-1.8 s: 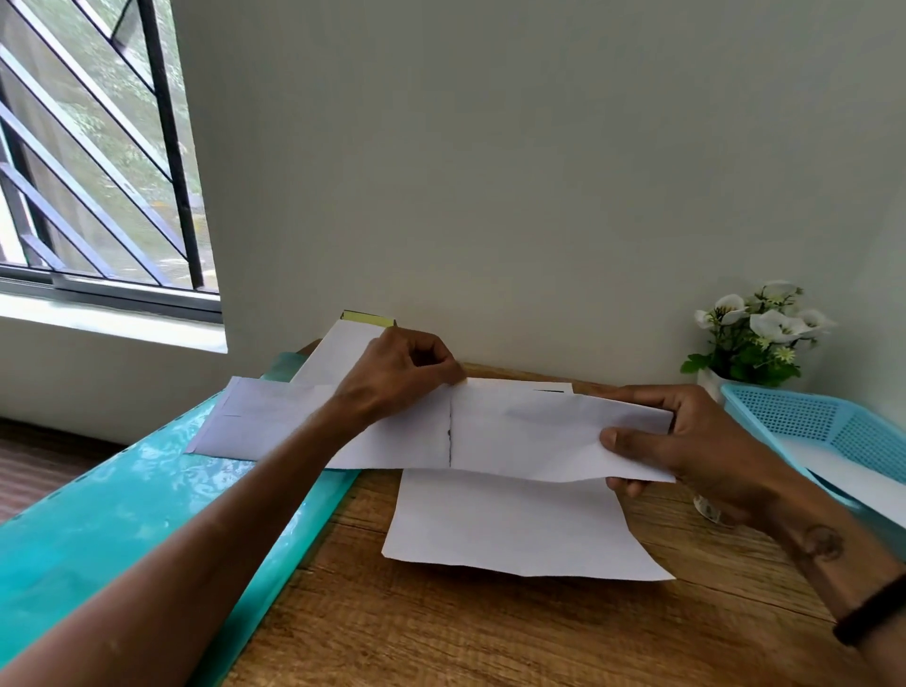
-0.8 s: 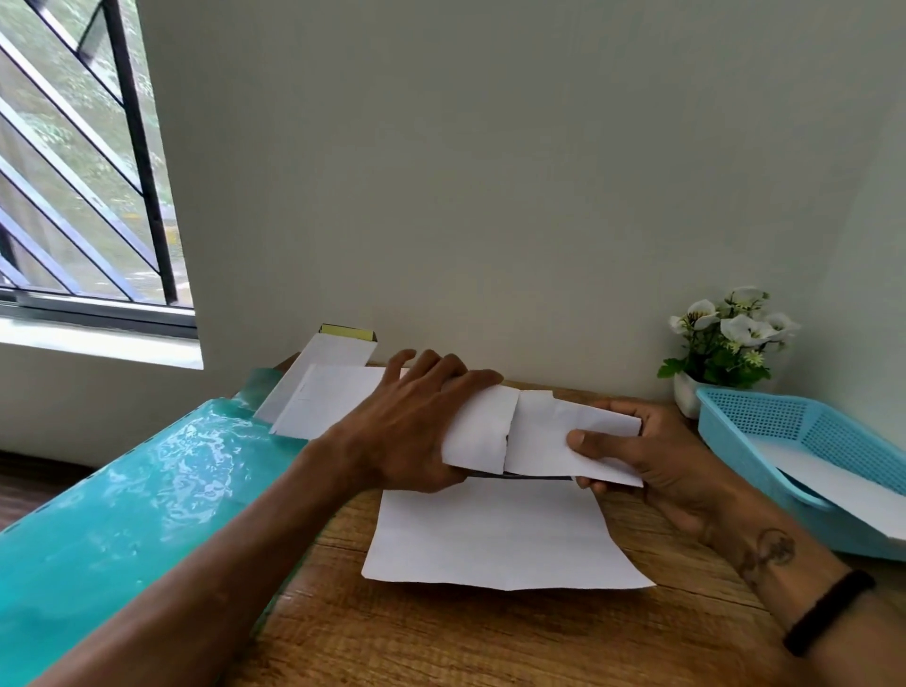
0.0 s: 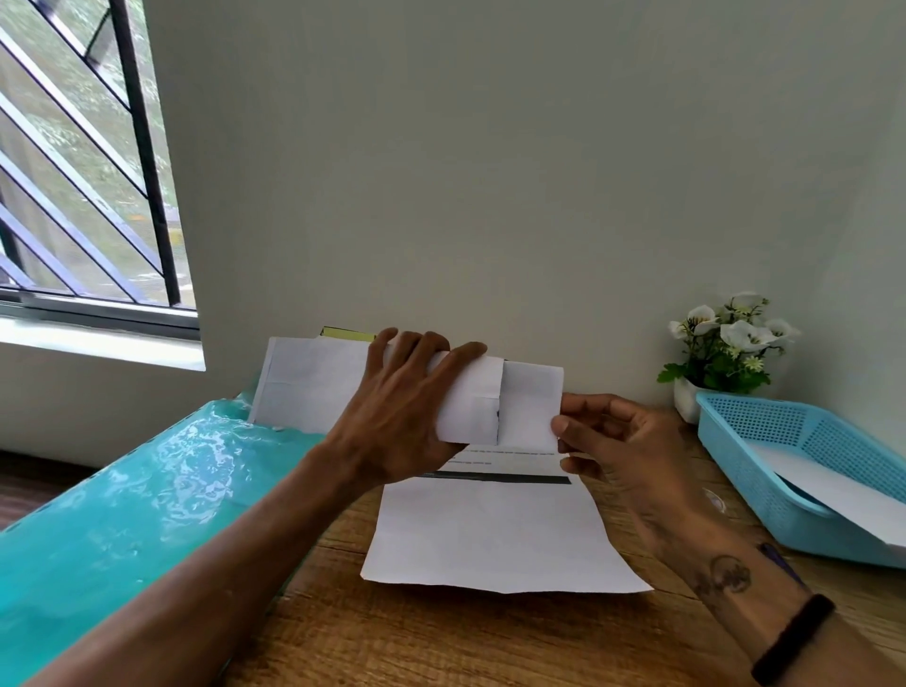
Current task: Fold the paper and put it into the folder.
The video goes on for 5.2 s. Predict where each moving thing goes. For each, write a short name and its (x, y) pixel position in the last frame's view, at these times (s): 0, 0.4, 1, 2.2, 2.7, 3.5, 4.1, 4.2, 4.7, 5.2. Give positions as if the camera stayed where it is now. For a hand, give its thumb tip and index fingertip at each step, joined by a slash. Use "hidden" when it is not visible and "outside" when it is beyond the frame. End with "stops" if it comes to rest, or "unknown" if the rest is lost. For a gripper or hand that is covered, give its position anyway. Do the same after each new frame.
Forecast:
white envelope: (379, 391) (410, 398) (434, 413) (455, 464) (552, 582) (580, 606) (546, 593) (558, 590) (519, 553) (530, 497)
left hand: (468, 434)/(474, 349) (498, 456)/(511, 357) (515, 471)/(543, 377) (550, 397)/(506, 321) (498, 435)/(507, 422) (523, 444)/(524, 433) (514, 427)/(514, 423) (519, 432)/(516, 426) (491, 398)/(495, 418) (468, 383)/(453, 381)
right hand: (556, 422)/(560, 404) (527, 434)/(526, 416) (514, 459)/(519, 426) (563, 407)/(557, 401) (559, 443)/(545, 426) (540, 436)/(536, 423) (560, 429)/(566, 402) (566, 419)/(570, 403) (543, 413)/(556, 383) (546, 449)/(560, 435)

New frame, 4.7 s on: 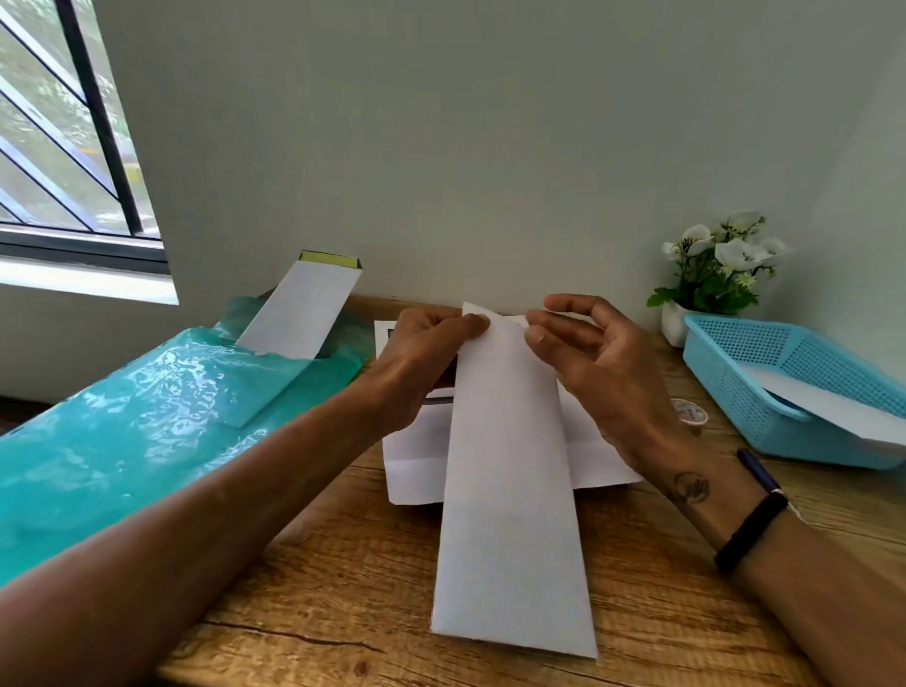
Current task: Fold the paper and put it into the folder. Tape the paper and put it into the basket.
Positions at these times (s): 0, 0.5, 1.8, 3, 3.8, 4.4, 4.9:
white envelope: (510, 460) (521, 410) (500, 417) stops
small tape roll: (688, 415) hidden (566, 348) (528, 329) (527, 340) (516, 335) (538, 349)
small teal piece of tape: hidden hidden hidden hidden (560, 322) (564, 319) (611, 315)
left hand: (481, 316)/(485, 338) (457, 302)/(441, 303) (551, 346)/(531, 328) (528, 350)/(530, 315) (543, 373)/(521, 348) (524, 354)/(521, 344) (534, 359)/(538, 347)
right hand: (535, 328)/(549, 300) (536, 366)/(550, 353) (552, 366)/(559, 291) (552, 332)/(560, 300) (575, 318)/(576, 296) (582, 313)/(575, 304) (637, 307)/(619, 304)

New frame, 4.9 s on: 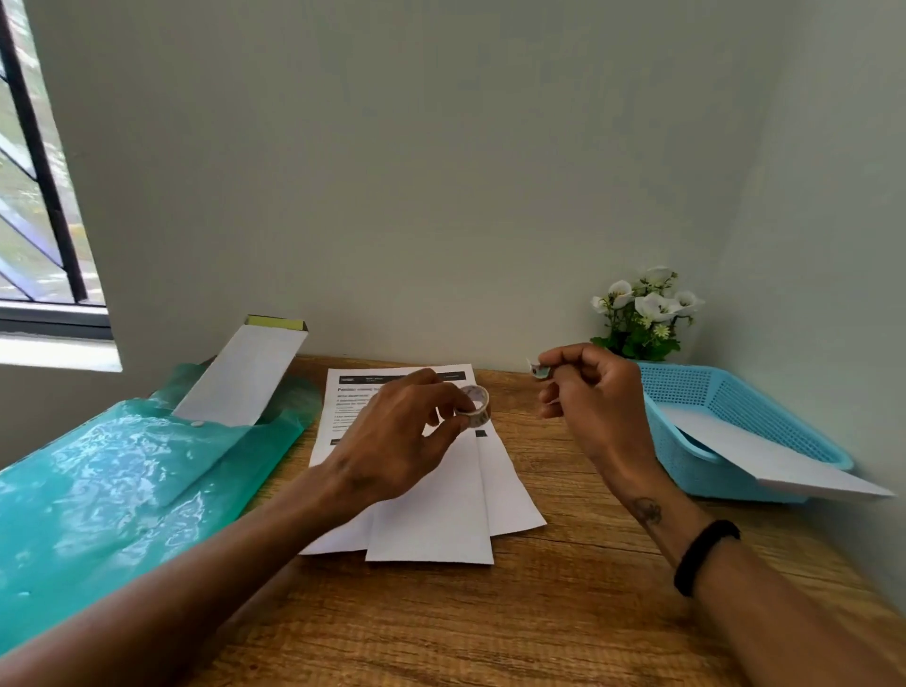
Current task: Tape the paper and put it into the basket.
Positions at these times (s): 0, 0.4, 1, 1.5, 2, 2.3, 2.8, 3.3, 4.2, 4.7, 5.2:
white envelope: (439, 475) (439, 475) (435, 466) (439, 404) (465, 358) (383, 301) (405, 316) (404, 306) (406, 290) (407, 295) (403, 302)
small tape roll: (473, 405) (552, 440) hidden hidden (546, 442) stops
small teal piece of tape: (539, 370) (566, 366) (476, 405) (518, 373) (563, 341) (488, 379) (467, 402) (466, 411) (451, 415) stops
left hand: (471, 415)/(475, 402) (556, 438)/(554, 430) (433, 384)/(395, 365) (417, 389)/(407, 365) (475, 448)/(472, 417) (413, 381)/(403, 361) (431, 394)/(427, 372) (443, 406)/(432, 375) (445, 404)/(412, 370) (449, 410)/(420, 375) (448, 412)/(425, 380)
right hand: (562, 361)/(545, 359) (567, 367)/(578, 353) (463, 431)/(502, 366) (484, 413)/(574, 340) (522, 364)/(617, 320) (488, 373)/(526, 326) (462, 403)/(493, 362) (460, 410)/(488, 375) (440, 427)/(474, 385) (459, 407)/(489, 362) (473, 405)/(487, 378)

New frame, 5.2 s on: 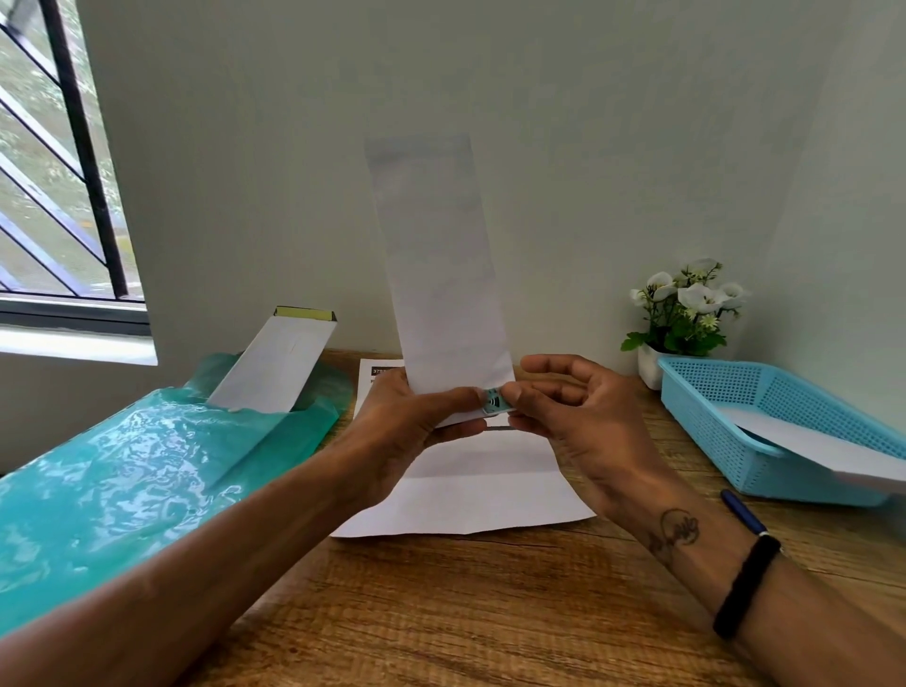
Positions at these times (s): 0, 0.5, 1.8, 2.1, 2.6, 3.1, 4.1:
white envelope: (442, 283) (450, 291) (450, 297) (404, 347) (427, 369) (482, 325) outside
small teal piece of tape: (494, 401) (493, 391) (489, 405) (479, 427) (421, 485) (413, 457) hidden
left hand: (488, 398)/(460, 369) (488, 406)/(459, 375) (465, 368)/(437, 346) (380, 312)/(373, 296) (395, 302)/(397, 294) (445, 274)/(449, 271) outside
right hand: (513, 392)/(526, 366) (511, 406)/(520, 365) (499, 418)/(514, 369) (497, 420)/(500, 388) (535, 252)/(557, 214) (534, 185)/(529, 166) outside

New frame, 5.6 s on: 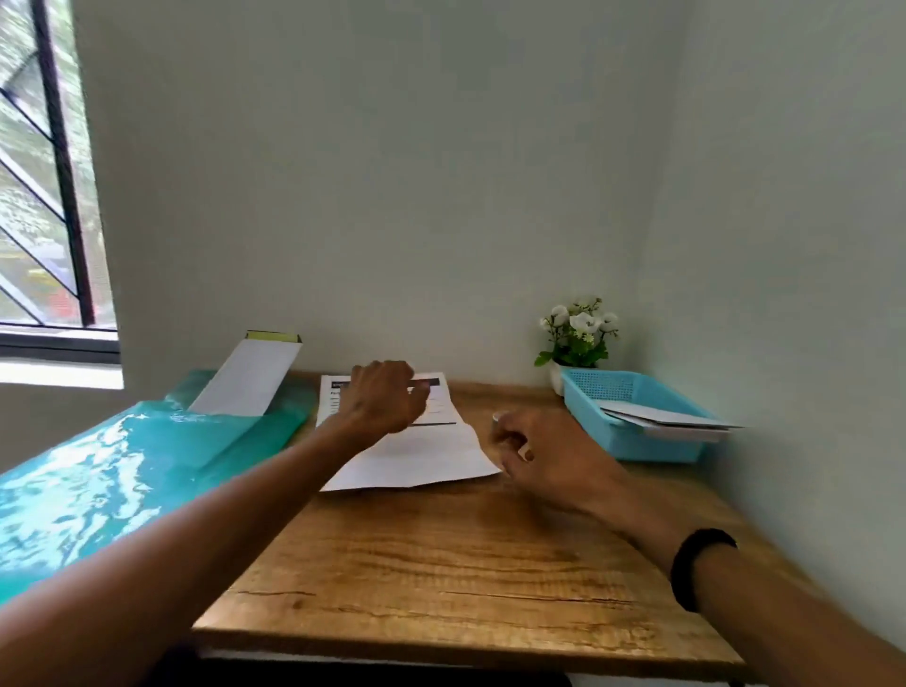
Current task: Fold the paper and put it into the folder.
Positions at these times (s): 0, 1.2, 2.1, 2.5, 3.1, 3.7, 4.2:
printed paper sheet: (403, 436) (416, 462) (408, 456) (398, 459) (405, 437) (402, 431) (397, 427)
left hand: (416, 382)/(397, 381) (357, 402)/(351, 374) (349, 401)/(357, 387) (345, 395)/(352, 392) (332, 363)/(348, 370) (344, 393)/(349, 384) (350, 381)/(343, 365)
right hand: (496, 438)/(484, 421) (466, 416)/(480, 397) (473, 397)/(475, 387) (484, 399)/(472, 393) (463, 396)/(484, 369) (468, 400)/(472, 384) (478, 397)/(464, 381)

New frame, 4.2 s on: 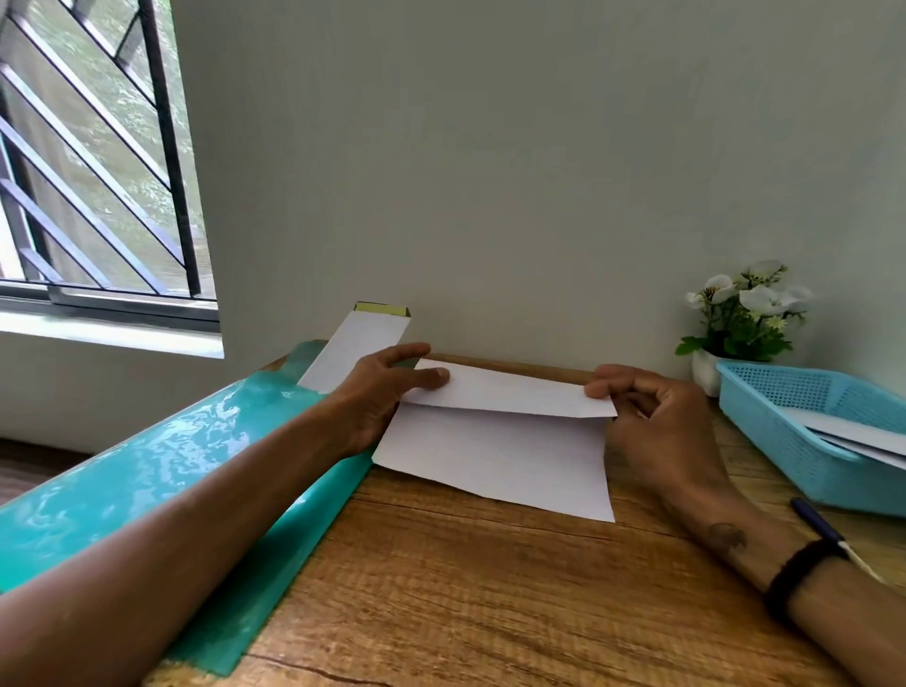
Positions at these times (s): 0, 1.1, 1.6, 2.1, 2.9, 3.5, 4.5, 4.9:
printed paper sheet: (505, 432) (518, 379) (492, 368) (493, 376) (510, 441) stops
white envelope with yellow flap: (353, 350) (353, 350) (353, 350) (353, 350) (353, 350) (358, 333) (438, 280) (458, 300)
left hand: (447, 369)/(438, 347) (452, 358)/(439, 346) (442, 311)/(431, 310) (440, 325)/(428, 319) (330, 358)/(321, 343) (334, 342)/(318, 341) (388, 296)/(382, 307) (394, 301)/(389, 305)
right hand: (611, 399)/(593, 376) (608, 391)/(589, 355) (555, 408)/(557, 386) (555, 406)/(557, 390) (392, 375)/(389, 369) (390, 315)/(392, 310) (530, 322)/(573, 309) (568, 360)/(571, 345)

